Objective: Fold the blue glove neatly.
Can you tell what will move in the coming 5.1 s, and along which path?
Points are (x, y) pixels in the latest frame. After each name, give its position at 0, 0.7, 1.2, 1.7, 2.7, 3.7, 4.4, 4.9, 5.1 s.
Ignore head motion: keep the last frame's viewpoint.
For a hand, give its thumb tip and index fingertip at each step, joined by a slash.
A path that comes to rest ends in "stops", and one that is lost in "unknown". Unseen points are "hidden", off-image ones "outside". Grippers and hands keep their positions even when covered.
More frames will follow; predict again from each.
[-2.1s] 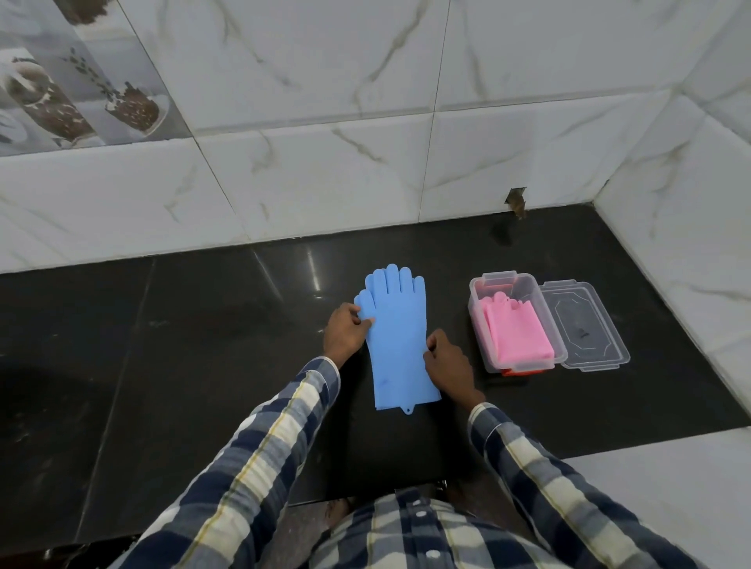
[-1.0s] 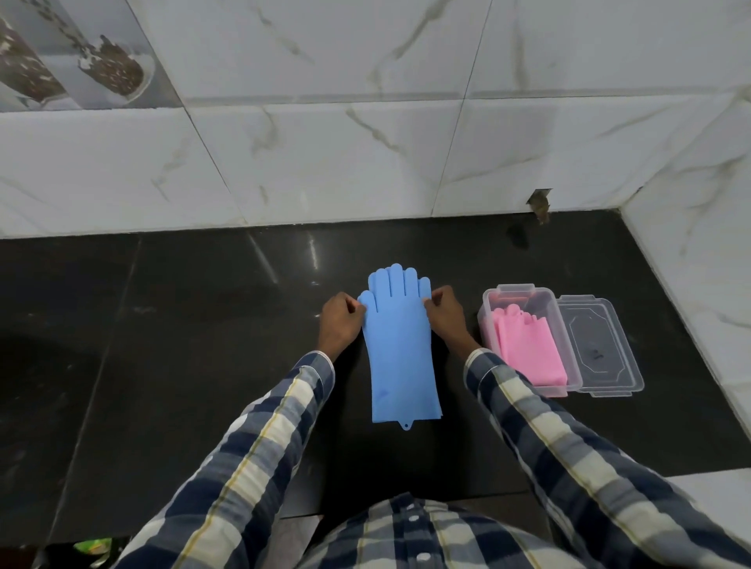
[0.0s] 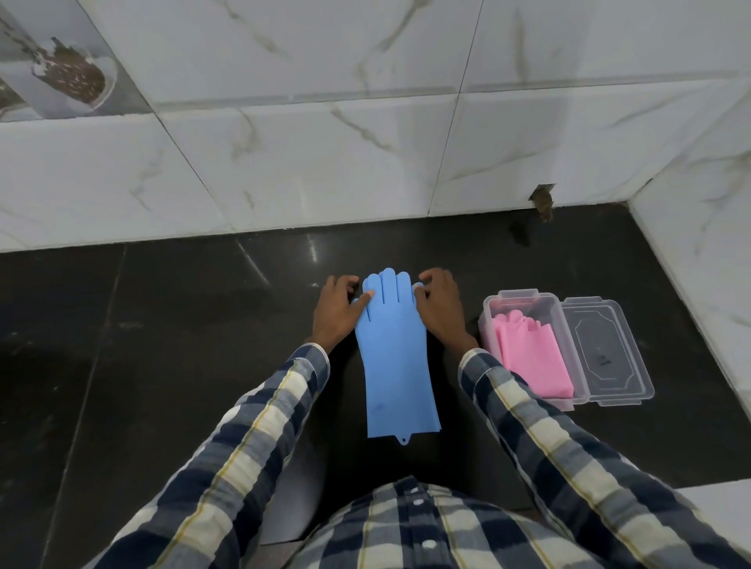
blue rubber glove: (395, 352) (395, 353) (394, 351) (395, 357) (400, 366) (412, 366) (411, 365) (407, 365) (410, 359)
left hand: (372, 291)/(359, 283) (371, 283)/(366, 277) (362, 280)/(364, 275) (351, 340)/(349, 341) (376, 390)/(366, 384) (393, 381)/(377, 372) (394, 376)/(369, 354) (391, 354)/(375, 352) (393, 344)/(381, 334)
right hand: (420, 287)/(423, 282) (403, 277)/(404, 266) (401, 277)/(401, 273) (423, 350)/(427, 329) (436, 408)/(427, 400) (440, 346)/(439, 344) (441, 361)/(452, 358) (429, 360)/(435, 354) (433, 354)/(440, 349)

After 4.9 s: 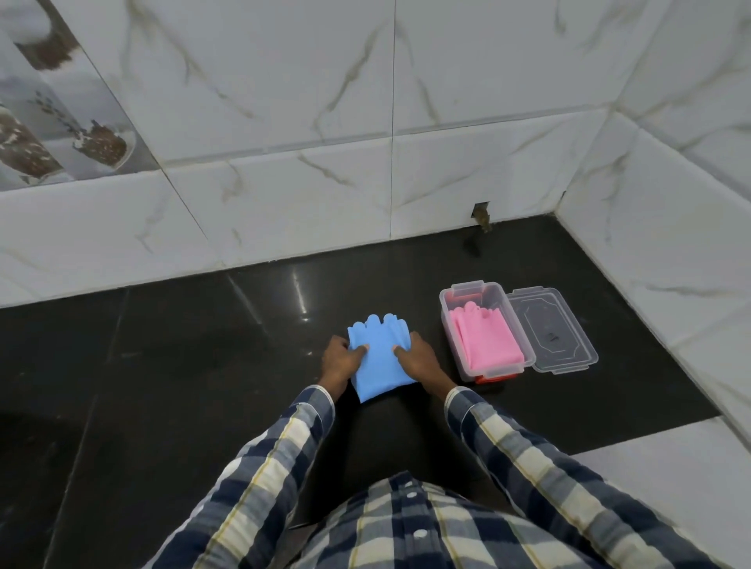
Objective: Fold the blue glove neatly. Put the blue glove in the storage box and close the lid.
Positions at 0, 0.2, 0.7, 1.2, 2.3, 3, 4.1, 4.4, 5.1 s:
blue rubber glove: (380, 355) (381, 347) (460, 303) (475, 325) (471, 319) (446, 320) (419, 324) (412, 325) (412, 325)
clear storage box with red latches: (486, 332) (486, 332) (486, 332) (490, 335) (490, 328) (462, 326) (423, 332) stops
clear plastic lid: (553, 330) (553, 330) (553, 330) (553, 330) (553, 330) (553, 330) (553, 330) (542, 326) (452, 283)
left hand: (365, 346)/(352, 349) (365, 335)/(355, 330) (457, 292)/(439, 279) (489, 317)/(468, 296) (462, 309)/(460, 287) (444, 330)/(435, 309) (408, 336)/(377, 311) (384, 322)/(372, 316) (369, 318)/(376, 331)
right hand: (397, 346)/(404, 344) (399, 339)/(406, 336) (489, 293)/(495, 288) (509, 317)/(516, 304) (472, 344)/(465, 306) (483, 346)/(472, 335) (509, 314)/(506, 304) (543, 346)/(585, 325) (476, 303)/(476, 287)

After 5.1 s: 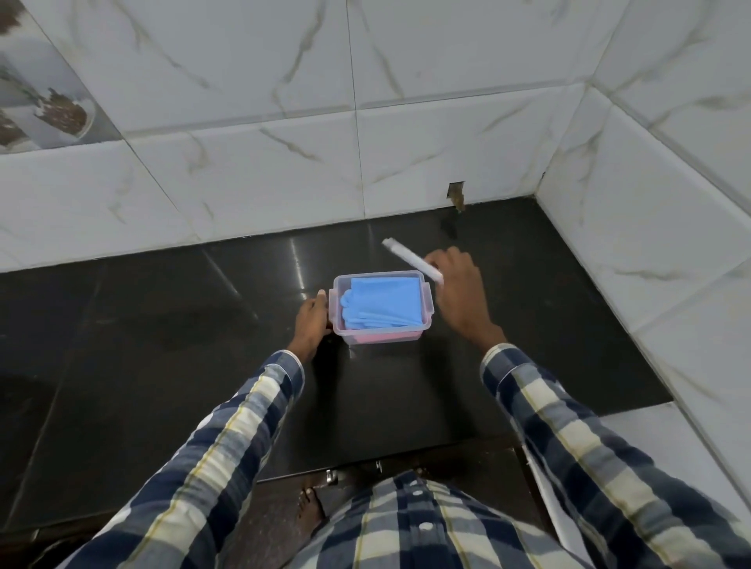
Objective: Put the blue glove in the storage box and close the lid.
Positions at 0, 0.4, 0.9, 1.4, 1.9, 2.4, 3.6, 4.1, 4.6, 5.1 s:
blue rubber glove: (383, 302) (383, 302) (383, 302) (383, 302) (332, 288) (254, 261) (254, 261) (304, 252) (297, 303) (303, 296)
clear storage box with red latches: (381, 309) (374, 312) (376, 308) (375, 308) (346, 297) (315, 294) (323, 265) (332, 265) (299, 301) (302, 296)
clear plastic lid: (413, 260) (383, 295) (375, 299) (373, 301) (345, 288) (314, 286) (323, 257) (332, 258) (297, 295) (300, 291)
left hand: (324, 292)/(334, 305) (332, 281)/(330, 284) (331, 297)/(335, 291) (333, 298)/(335, 288) (331, 314)/(308, 308) (300, 315)/(300, 322) (305, 290)/(313, 279) (293, 286)/(301, 277) (296, 290)/(305, 265) (272, 329)/(289, 297)
right hand: (428, 280)/(429, 264) (385, 324)/(381, 304) (377, 332)/(377, 319) (371, 326)/(384, 306) (349, 297)/(340, 284) (322, 341)/(321, 305) (332, 299)/(329, 276) (312, 295)/(327, 284) (351, 303)/(327, 293) (331, 328)/(331, 283)

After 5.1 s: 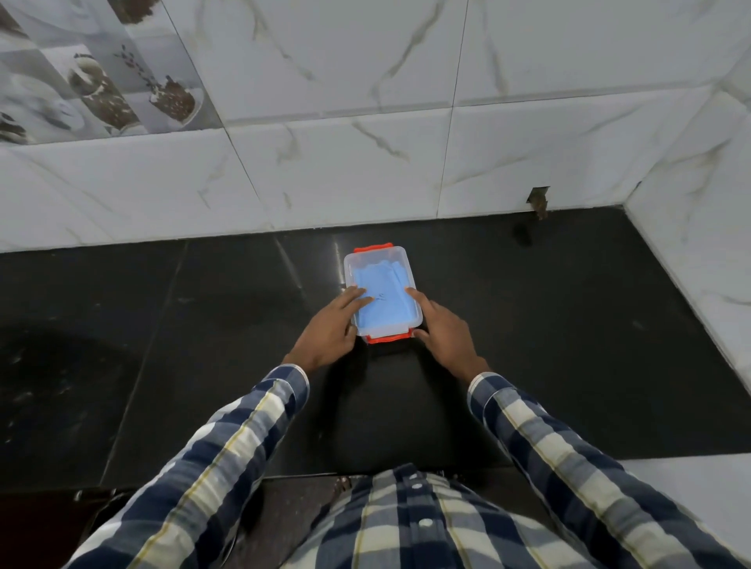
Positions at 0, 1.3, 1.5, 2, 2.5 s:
blue rubber glove: (384, 296) (384, 296) (384, 296) (454, 296) (593, 313)
clear storage box with red latches: (383, 296) (381, 296) (380, 296) (453, 296) (593, 313)
clear plastic lid: (383, 291) (381, 290) (380, 290) (453, 289) (595, 308)
left hand: (352, 327)/(369, 295) (379, 334)/(371, 302) (360, 303)/(344, 284) (435, 306)/(427, 279) (578, 325)/(559, 293)
right hand: (409, 331)/(412, 286) (406, 312)/(407, 290) (405, 303)/(409, 282) (489, 301)/(486, 279) (635, 322)/(633, 303)

